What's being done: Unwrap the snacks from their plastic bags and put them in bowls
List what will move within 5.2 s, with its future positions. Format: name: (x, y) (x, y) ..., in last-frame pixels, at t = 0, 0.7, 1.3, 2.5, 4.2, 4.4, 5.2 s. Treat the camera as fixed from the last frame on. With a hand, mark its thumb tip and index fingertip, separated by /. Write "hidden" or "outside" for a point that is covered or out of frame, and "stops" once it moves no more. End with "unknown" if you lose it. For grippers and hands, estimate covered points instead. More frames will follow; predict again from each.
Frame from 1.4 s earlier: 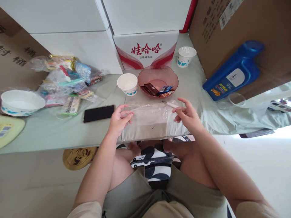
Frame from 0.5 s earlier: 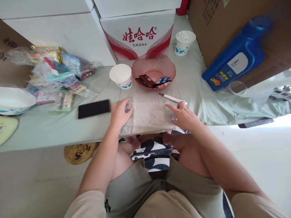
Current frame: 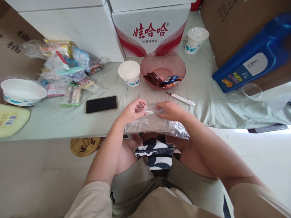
clear plastic bag: (155, 123) (152, 110) (152, 115) (150, 109) (127, 58) hidden hidden
left hand: (146, 112)/(146, 106) (143, 105)/(146, 102) (143, 105)/(142, 107) (137, 101)/(139, 105) (127, 72)/(125, 69) (135, 76)/(135, 70) (83, 85)/(77, 87)
right hand: (159, 116)/(156, 111) (155, 110)/(153, 105) (167, 99)/(160, 102) (164, 100)/(163, 105) (155, 108)/(156, 110) (156, 107)/(156, 110) (150, 111)/(152, 114)

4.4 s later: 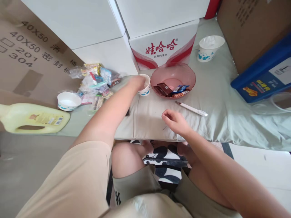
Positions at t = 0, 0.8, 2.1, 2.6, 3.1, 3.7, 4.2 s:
clear plastic snack bag: (107, 94) (107, 94) (112, 107) (122, 99) (131, 117) (156, 109) (159, 112)
red and yellow snack packets: (107, 94) (107, 94) (116, 103) (122, 99) (130, 105) (156, 109) (158, 113)
left hand: (146, 87)/(146, 82) (105, 96)/(101, 97) (110, 100)/(107, 97) (123, 105)/(119, 96) (129, 103)/(133, 103) (159, 113)/(158, 107) (162, 121)/(161, 110)
right hand: (162, 117)/(163, 120) (157, 120)/(159, 122) (158, 121)/(160, 123) (157, 121)/(159, 123) (159, 122)/(158, 115) (161, 116)/(162, 120) (163, 115)/(169, 105)

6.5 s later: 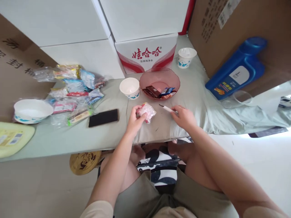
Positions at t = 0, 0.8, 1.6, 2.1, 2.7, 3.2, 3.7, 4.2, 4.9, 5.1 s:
clear plastic snack bag: (146, 112) (150, 115) (153, 121) (149, 119) (150, 119) (150, 115) (152, 121) (153, 120) (153, 124) (161, 127)
red and yellow snack packets: (146, 112) (150, 116) (153, 119) (152, 120) (153, 120) (155, 123) (184, 93) (161, 83) stops
white utility knife: (169, 110) (182, 105) stops
left hand: (146, 113)/(140, 108) (145, 114)/(141, 110) (146, 119)/(146, 120) (141, 111)/(139, 116) (139, 109)/(137, 113) (139, 110)/(137, 113) (135, 110)/(136, 114) (138, 109)/(138, 113) (131, 114)/(130, 110) (151, 139)/(154, 137)
right hand: (171, 112)/(169, 111) (158, 122)/(153, 112) (163, 121)/(159, 120) (158, 123)/(155, 125) (159, 127)/(157, 126) (158, 126)/(151, 120) (169, 99)/(175, 92) (160, 85)/(159, 84) (173, 135)/(169, 129) (173, 129)/(169, 122)

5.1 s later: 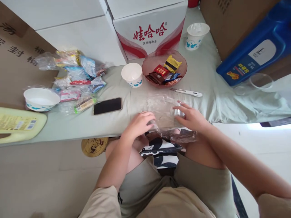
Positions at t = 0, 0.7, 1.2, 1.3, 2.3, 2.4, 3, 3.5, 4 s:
clear plastic snack bag: (165, 115) (162, 110) (160, 110) (161, 110) (159, 112) (160, 113) (151, 119) (156, 111) (154, 108)
left hand: (153, 126)/(157, 124) (145, 110)/(138, 111) (140, 105)/(136, 107) (141, 107)/(139, 108) (138, 107)/(137, 103) (140, 108)/(140, 101) (139, 108)/(134, 95) (151, 105)/(150, 102) (146, 102)/(146, 102)
right hand: (177, 116)/(172, 109) (180, 121)/(178, 122) (183, 102)/(183, 105) (184, 102)/(184, 105) (180, 110)/(182, 100) (181, 117)/(179, 105) (155, 115)/(157, 115) (159, 109)/(160, 106) (161, 106)/(158, 103)

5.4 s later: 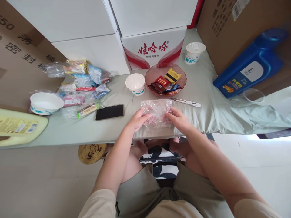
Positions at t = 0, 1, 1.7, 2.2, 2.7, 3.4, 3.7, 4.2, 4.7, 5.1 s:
clear plastic snack bag: (156, 113) (163, 104) (145, 110) hidden hidden hidden hidden hidden hidden hidden
bagged green-edged snack packets: (88, 110) (88, 110) (88, 110) (88, 110) (88, 110) (90, 110) (91, 111) (76, 116) (156, 109) (155, 101)
left hand: (153, 114)/(151, 110) (150, 112)/(148, 110) (144, 108)/(140, 108) unknown
right hand: (162, 114)/(165, 114) (167, 111)/(171, 113) (160, 114)/(159, 112) (159, 108)/(158, 110) (159, 108)/(158, 110) (151, 114)/(153, 115) (151, 115)/(153, 115) (152, 115)/(153, 116) (156, 109)/(156, 103) (162, 105)/(165, 100)

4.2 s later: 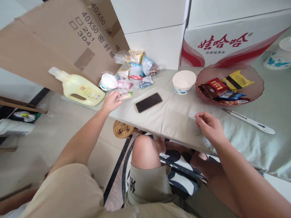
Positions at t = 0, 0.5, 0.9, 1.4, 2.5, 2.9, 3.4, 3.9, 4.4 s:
bagged green-edged snack packets: (125, 96) (203, 113) (208, 104) (196, 106) (209, 121) (203, 113) (204, 118) (204, 117) (200, 116)
white utility knife: (250, 122) (250, 122) (250, 122) (250, 122) (250, 122) (250, 122) (250, 122) (250, 122) (241, 123)
left hand: (122, 101)/(119, 100) (187, 116)/(188, 111) (204, 107)/(200, 95) (202, 110)/(197, 104) (215, 129)/(211, 117) (210, 121)/(203, 107) (208, 112)/(200, 102) (204, 111)/(201, 108) (197, 111)/(197, 108)
right hand: (194, 118)/(195, 119) (204, 114)/(204, 107) (214, 110)/(217, 106) (206, 113)/(209, 113) (215, 115)/(209, 110) (202, 118)/(198, 111) (208, 115)/(210, 108) (215, 115)/(209, 110) (245, 127)/(242, 124)

